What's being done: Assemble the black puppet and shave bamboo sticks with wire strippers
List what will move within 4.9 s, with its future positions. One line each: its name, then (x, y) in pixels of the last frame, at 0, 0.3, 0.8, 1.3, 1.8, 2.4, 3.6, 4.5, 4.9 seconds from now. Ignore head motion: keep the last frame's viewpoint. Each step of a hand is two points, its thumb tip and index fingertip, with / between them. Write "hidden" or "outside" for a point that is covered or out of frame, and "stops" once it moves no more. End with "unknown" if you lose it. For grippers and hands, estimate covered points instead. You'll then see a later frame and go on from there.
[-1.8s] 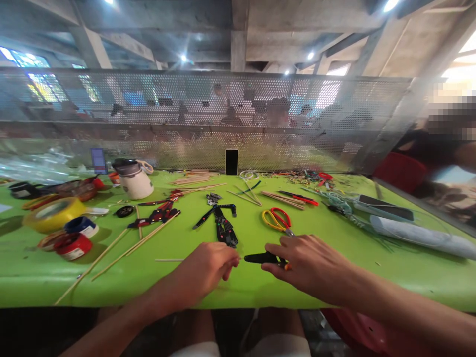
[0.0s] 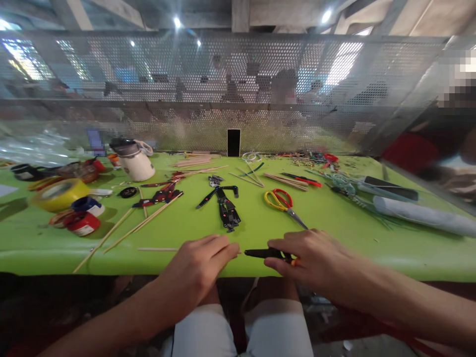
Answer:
black wire stripper with orange handles: (278, 255) (276, 255) (279, 258) (276, 255) (276, 253) (274, 254) (270, 257) (269, 256) (266, 260)
thin bamboo stick: (175, 249) (176, 250) (177, 250) (176, 253) (178, 248) (185, 243) (172, 256) (176, 262) (168, 274)
left hand: (233, 259)/(239, 257) (236, 258)/(237, 263) (233, 258)/(234, 257) (231, 258)/(233, 259) (233, 259)/(238, 256) (233, 258)/(235, 255) (229, 261)/(234, 261) (229, 266)/(232, 260) (229, 262)/(227, 278)
right hand: (267, 258)/(277, 260) (273, 262)/(275, 235) (265, 260)/(286, 271) (268, 263)/(274, 252) (268, 261)/(276, 250) (262, 258)/(277, 263) (263, 264)/(270, 253) (259, 263)/(270, 264) (262, 270)/(263, 247)

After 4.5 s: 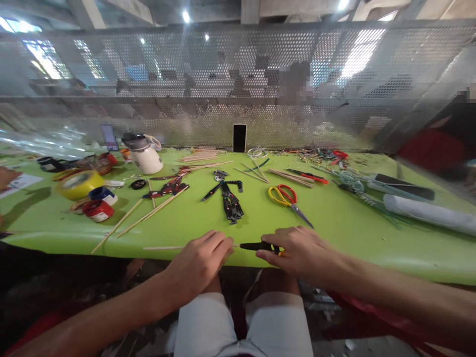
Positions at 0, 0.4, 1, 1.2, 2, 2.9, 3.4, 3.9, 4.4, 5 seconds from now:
thin bamboo stick: (181, 247) (173, 257) (177, 252) (168, 256) (172, 249) hidden hidden (228, 246) (166, 264) (229, 233)
left hand: (229, 253)/(233, 249) (229, 250)/(228, 264) (227, 254)/(229, 256) (232, 250)/(225, 267) (228, 245)/(232, 244) (231, 250)/(231, 261) (231, 252)/(229, 268) (229, 249)/(225, 269) (225, 244)/(232, 239) (229, 236)/(225, 254)
right hand: (258, 252)/(270, 255) (262, 259)/(264, 239) (255, 255)/(266, 254) (261, 257)/(265, 240) (254, 248)/(261, 237) (257, 251)/(260, 230) (257, 256)/(260, 233) (256, 256)/(257, 238) (253, 248)/(265, 252) (252, 244)/(261, 238)

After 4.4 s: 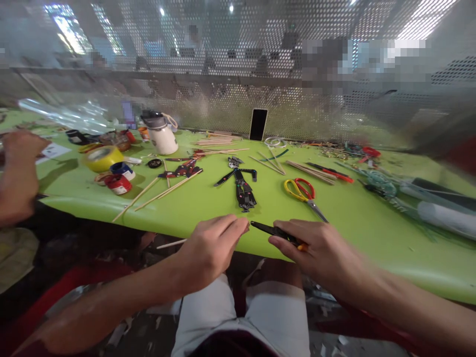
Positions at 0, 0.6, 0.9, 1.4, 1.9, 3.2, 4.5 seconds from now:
black wire stripper with orange handles: (284, 235) (284, 231) (284, 228) (288, 223) (287, 226) (290, 224) (294, 228)
thin bamboo stick: (183, 241) (247, 220) (189, 239) (254, 211) (252, 213) (203, 253) (257, 220)
left hand: (242, 231)/(250, 226) (247, 223)/(241, 240) (245, 220)/(247, 224) (254, 216)/(252, 228) (251, 218)/(248, 233) (256, 218)/(258, 218) (256, 230)/(254, 238)
right hand: (271, 238)/(281, 244) (271, 234)/(277, 229) (268, 229)/(282, 239) (276, 225)/(278, 225) (274, 228)/(280, 234) (278, 224)/(281, 227) (280, 229)/(281, 227)

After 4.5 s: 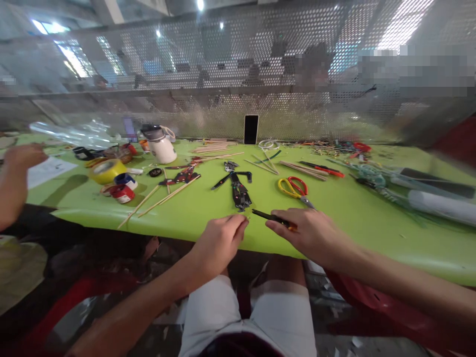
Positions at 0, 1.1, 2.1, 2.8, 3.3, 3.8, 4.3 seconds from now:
black wire stripper with orange handles: (283, 221) (271, 226) (270, 229) (273, 229) (276, 236) (277, 242) (277, 245)
thin bamboo stick: (248, 215) (237, 226) hidden (177, 241) (240, 238) (179, 245) (239, 252)
left hand: (247, 225)/(247, 233) (240, 230)/(244, 232) (234, 233)/(223, 250) (235, 232)/(235, 236) (239, 239)/(227, 257) (233, 245)/(235, 247) (238, 252)/(228, 274)
right hand: (268, 221)/(272, 221) (264, 232)/(277, 222) (262, 239)/(280, 227) (262, 238)/(277, 231) (267, 245)/(281, 232) (266, 251)/(279, 244) (265, 254)/(283, 240)

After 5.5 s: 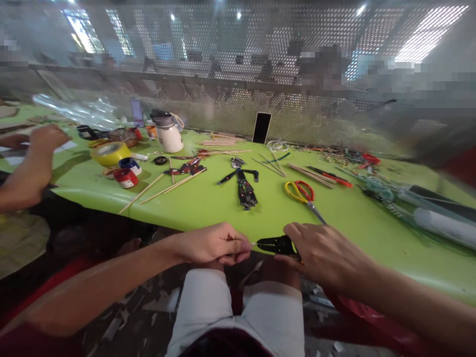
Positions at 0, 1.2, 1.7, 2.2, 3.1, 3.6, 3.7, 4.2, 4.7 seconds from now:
thin bamboo stick: (252, 244) (179, 248) (186, 263) (194, 243) (194, 247) hidden hidden hidden (174, 245)
left hand: (257, 247)/(237, 265) (256, 250)/(247, 261) (263, 250)/(249, 272) (245, 249)/(245, 252) (246, 249)/(249, 242) (253, 245)/(251, 255) (252, 246)/(247, 258) (248, 249)/(239, 264) (244, 248)/(237, 262)
right hand: (276, 256)/(291, 245) (280, 260)/(293, 250) (277, 257)/(291, 248) (277, 262)/(289, 257) (277, 261)/(289, 257) (279, 248)/(292, 235) (277, 249)/(291, 235) (272, 253)/(287, 242) (269, 262)/(285, 248)

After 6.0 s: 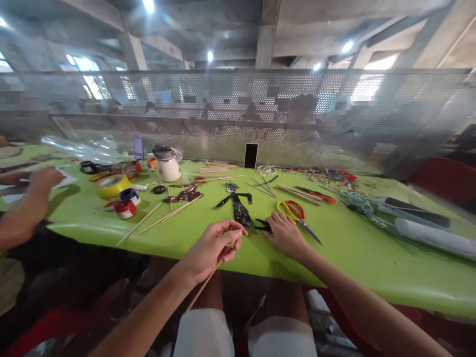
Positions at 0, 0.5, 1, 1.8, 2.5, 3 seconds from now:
thin bamboo stick: (207, 281) (256, 223) (300, 192) (328, 188) (274, 185) (271, 196)
pair of short bamboo sticks: (264, 189) (264, 189) (264, 189) (285, 186) (263, 174) (256, 186)
left hand: (246, 234)/(244, 236) (255, 190)/(252, 190) (268, 189)/(277, 187) (279, 185)/(283, 187) (267, 178)/(267, 175) (273, 192)/(278, 190)
right hand: (263, 230)/(268, 224) (265, 224)/(263, 217) (294, 184)/(297, 191) (329, 174)/(330, 180) (268, 188)/(269, 193) (262, 198)/(267, 205)

